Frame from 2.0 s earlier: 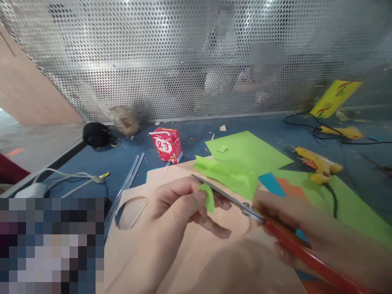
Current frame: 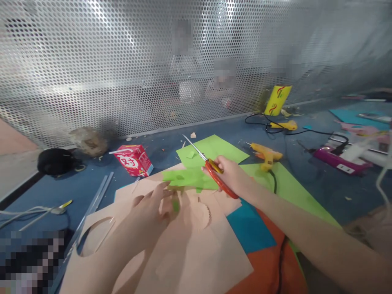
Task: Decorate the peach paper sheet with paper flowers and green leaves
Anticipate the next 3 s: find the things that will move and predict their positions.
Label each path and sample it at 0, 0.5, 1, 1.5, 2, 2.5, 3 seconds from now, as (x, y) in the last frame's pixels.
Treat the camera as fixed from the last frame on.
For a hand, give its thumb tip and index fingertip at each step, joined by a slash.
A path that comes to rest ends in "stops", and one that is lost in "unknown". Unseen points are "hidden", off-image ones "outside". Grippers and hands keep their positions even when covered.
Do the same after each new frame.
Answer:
red and yellow scissors: (209, 165) (202, 174) (205, 169) (204, 168) (202, 169) (206, 163) (204, 167)
creased green paper strip: (189, 179) (189, 179) (189, 179) (189, 179) (189, 179) (187, 172) (186, 167)
left hand: (163, 207)/(172, 183) (161, 215)/(167, 185) (150, 230)/(164, 192) (157, 223)/(163, 184) (153, 198)/(159, 164) unknown
right hand: (201, 169)/(214, 171) (192, 184)/(205, 179) (195, 178)/(209, 175) (193, 178)/(207, 175) (194, 176)/(207, 176) (197, 168)/(209, 170) (198, 174)/(211, 173)

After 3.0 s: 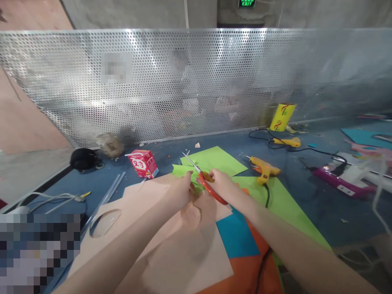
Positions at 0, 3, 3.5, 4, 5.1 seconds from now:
red and yellow scissors: (202, 175) (194, 194) (195, 205) (197, 208) (198, 209)
left hand: (201, 181)/(196, 180) (165, 181)/(161, 183) (162, 182)/(158, 187) (161, 182)/(158, 190) (162, 181)/(158, 190)
right hand: (195, 181)/(208, 181) (181, 209)/(193, 196) (180, 222)/(191, 206) (184, 222)/(193, 212) (182, 220)/(194, 214)

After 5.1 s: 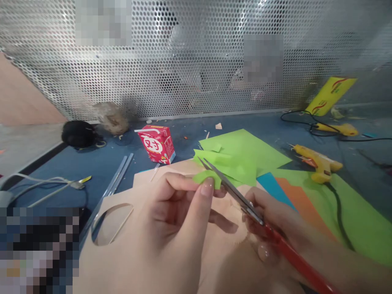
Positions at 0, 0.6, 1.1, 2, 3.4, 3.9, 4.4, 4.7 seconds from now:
red and yellow scissors: (261, 221) (260, 222) (256, 221) (258, 223) (258, 174) (264, 208) (265, 218) (265, 218)
left hand: (213, 177)/(207, 193) (206, 180)/(202, 194) (207, 178)/(205, 193) (211, 183)/(202, 200) (221, 184)/(207, 185) (212, 179)/(209, 172) (210, 185)/(192, 171) (208, 184)/(192, 170)
right hand: (238, 237)/(251, 226) (244, 249)/(256, 232) (237, 246)/(254, 231) (244, 253)/(260, 233) (242, 187)/(256, 182) (249, 215)/(263, 215) (252, 249)/(266, 229) (252, 253)/(265, 231)

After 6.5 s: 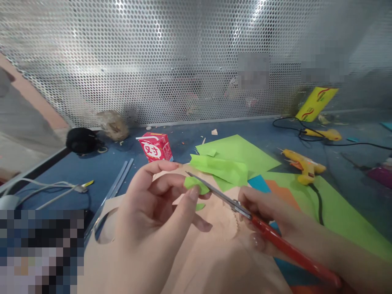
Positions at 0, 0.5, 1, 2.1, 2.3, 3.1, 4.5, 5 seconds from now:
red and yellow scissors: (249, 216) (248, 216) (247, 215) (241, 205) (239, 195) (242, 174) (238, 174) (238, 174)
small green paper leaf: (196, 185) (197, 186) (197, 187) (196, 183) (197, 182) (200, 188) (219, 219) (216, 204)
left hand: (199, 184)/(181, 169) (199, 182)/(180, 168) (198, 183)/(179, 169) (197, 178)/(180, 168) (199, 178)/(184, 166) (200, 187)/(201, 184) (215, 217)/(216, 220) (209, 191)/(210, 194)
right hand: (236, 242)/(252, 225) (236, 245)/(253, 224) (239, 243)/(253, 224) (233, 226)/(249, 216) (230, 210)/(249, 206) (243, 178)/(249, 170) (221, 233)/(213, 205) (228, 224)/(217, 200)

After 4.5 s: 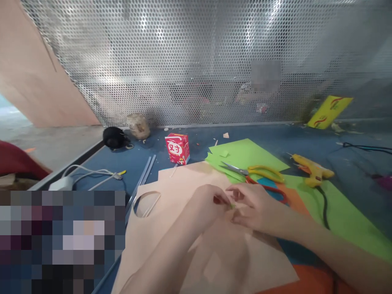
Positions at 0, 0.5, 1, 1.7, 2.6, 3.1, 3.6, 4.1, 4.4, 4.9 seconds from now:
small green paper leaf: (232, 207) (230, 194) (228, 180) (240, 187) (241, 190) (241, 191) (242, 191) (243, 188) stops
scalloped peach paper flower: hidden (236, 208) (245, 204) (250, 197) (255, 197) (251, 194) (253, 194) stops
left hand: (228, 206)/(230, 207) (225, 182)/(226, 185) (227, 178)/(230, 174) (239, 190)/(241, 185) (246, 191)/(242, 182) (242, 196)/(243, 183) (243, 193)/(243, 182) (244, 186)/(240, 177) (240, 186)/(239, 181) (240, 177)/(236, 174)
right hand: (234, 217)/(227, 196) (240, 211)/(230, 191) (244, 205)/(245, 204) (247, 200)/(250, 192) (245, 199)/(245, 191) (245, 193)/(245, 201) (246, 193)/(245, 199) (246, 193)/(247, 200) (244, 194)/(242, 199) (245, 192)/(245, 195)

